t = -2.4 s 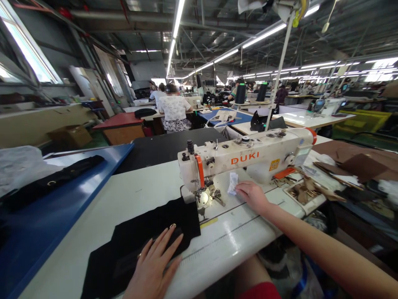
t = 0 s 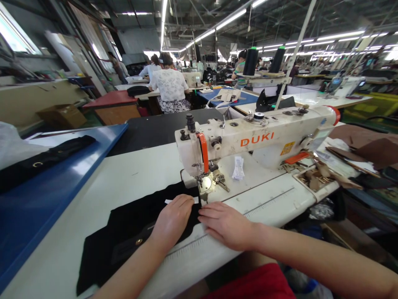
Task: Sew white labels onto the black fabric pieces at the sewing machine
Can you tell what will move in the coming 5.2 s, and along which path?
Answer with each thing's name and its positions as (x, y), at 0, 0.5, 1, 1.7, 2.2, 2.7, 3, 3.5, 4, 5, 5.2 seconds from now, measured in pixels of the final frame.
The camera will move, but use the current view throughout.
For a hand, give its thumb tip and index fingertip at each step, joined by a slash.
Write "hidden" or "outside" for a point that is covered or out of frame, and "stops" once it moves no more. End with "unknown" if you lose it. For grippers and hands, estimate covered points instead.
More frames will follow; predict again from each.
black fabric piece: (137, 233) (140, 231) (139, 230) (143, 220) (148, 215) (149, 215) (148, 214) (147, 212) (136, 229) (131, 171) (131, 171)
white label: (182, 200) (183, 201) (184, 202) (184, 196) (186, 191) (186, 191) (186, 191) (184, 188) (190, 196) (159, 159) (159, 159)
left hand: (191, 204)/(196, 204) (192, 206)/(199, 205) (192, 206)/(199, 203) (198, 208)/(201, 194) (200, 202)/(202, 189) (201, 201)/(203, 188) (200, 202)/(203, 189) (200, 198)/(201, 186) (190, 213)/(194, 196) outside unknown
right hand: (205, 230)/(198, 222) (205, 228)/(198, 222) (205, 214)/(200, 212) (204, 197)/(204, 196) (205, 190)/(205, 192) (206, 190)/(206, 191) (207, 193)/(207, 194) (205, 191)/(208, 193) (205, 205)/(204, 207) (209, 224)/(203, 221) (208, 224)/(202, 222)

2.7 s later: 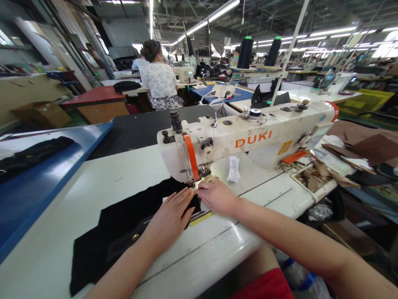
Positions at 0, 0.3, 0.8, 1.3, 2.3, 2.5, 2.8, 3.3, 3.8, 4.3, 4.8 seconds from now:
black fabric piece: (132, 229) (130, 229) (130, 226) (117, 247) (114, 177) stops
white label: (178, 196) (177, 196) (176, 193) (182, 202) (148, 161) stops
black fabric piece: hidden hidden hidden hidden hidden hidden hidden hidden (61, 285) (117, 241) (115, 250)
left hand: (193, 208)/(195, 193) (193, 209)/(196, 194) (192, 205)/(193, 191) (180, 223)/(185, 203) outside unknown
right hand: (199, 196)/(199, 196) (199, 198)/(200, 200) (198, 197)/(201, 199) (197, 214)/(197, 216) (202, 235)/(195, 232) (201, 236)/(194, 233) (202, 234)/(196, 232) (203, 228)/(196, 231) (209, 217)/(202, 218) (235, 181)/(229, 176) (238, 170)/(237, 173)

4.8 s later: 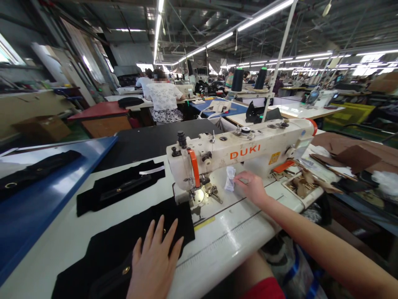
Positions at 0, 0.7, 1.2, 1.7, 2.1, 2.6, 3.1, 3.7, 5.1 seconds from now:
black fabric piece: (124, 253) (119, 264) (119, 264) (119, 264) (123, 261) (125, 258) (125, 258) (135, 240) (138, 234)
white label: (231, 175) (184, 246) (174, 231) (186, 218) (188, 218) (174, 219) (174, 221) (180, 209) (180, 204)
left hand: (173, 241)/(175, 221) (196, 237)/(194, 245) (172, 233)/(170, 237) (180, 228)/(188, 222) (185, 223)/(191, 223) (183, 222)/(191, 221) (185, 227)/(191, 221) (193, 219)/(196, 206) (193, 213)/(196, 201)
right hand: (234, 179)/(234, 182) (179, 276)/(185, 275) (179, 224)/(184, 227) (189, 214)/(189, 220) (195, 255)/(190, 247) (195, 250)/(190, 246) (195, 227)/(193, 224) (198, 209)/(199, 210) (198, 208)/(200, 208)

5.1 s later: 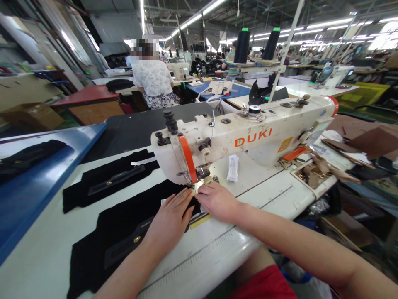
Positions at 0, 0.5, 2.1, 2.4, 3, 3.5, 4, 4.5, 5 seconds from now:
black fabric piece: (129, 233) (125, 231) (106, 178) stops
white label: (177, 198) (173, 194) (156, 152) stops
black fabric piece: hidden hidden hidden hidden hidden (112, 253) (115, 249) (113, 250) (97, 279)
white label: hidden hidden hidden hidden hidden hidden hidden (232, 165) (195, 243)
right hand: (197, 201)/(199, 201) (198, 201)/(200, 203) (201, 224)/(197, 221) (202, 223)/(198, 221) (207, 212)/(200, 214) (234, 169)/(232, 167) (231, 169)/(231, 164) (236, 162)/(234, 166) (198, 241)/(197, 248)

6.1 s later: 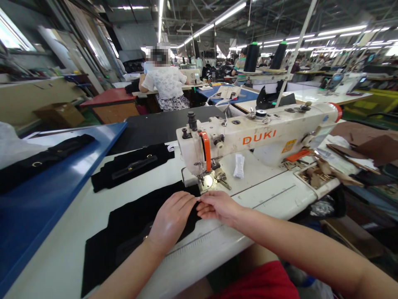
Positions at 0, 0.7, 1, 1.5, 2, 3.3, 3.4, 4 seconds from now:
black fabric piece: (140, 231) (142, 230) (142, 230) (140, 230) (151, 216) (153, 213) (153, 213) (141, 225)
white label: (197, 199) (196, 198) (196, 198) (182, 203) (187, 191) (186, 191) (186, 191) (180, 198)
left hand: (192, 205)/(197, 201) (193, 203)/(199, 203) (194, 203)/(201, 202) (196, 211)/(200, 201) (200, 198)/(204, 188) (202, 196)/(203, 187) (201, 195)/(203, 186) (194, 204)/(198, 193)

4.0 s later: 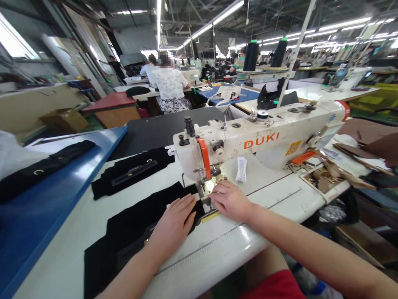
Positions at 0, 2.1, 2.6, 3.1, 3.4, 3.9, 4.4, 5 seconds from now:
black fabric piece: (140, 234) (127, 174) stops
white label: (182, 202) (151, 153) stops
black fabric piece: hidden hidden (100, 263) (143, 234) (143, 236) (141, 233) (134, 243) (134, 243)
white label: hidden hidden hidden hidden hidden (241, 164) (229, 208) (186, 228)
right hand: (212, 197)/(210, 200) (212, 210)/(209, 212) (213, 206)/(212, 213) (241, 171)/(237, 165) (239, 169)/(237, 170) (244, 159)/(241, 162) (224, 221)/(230, 211) (192, 210)/(199, 211)

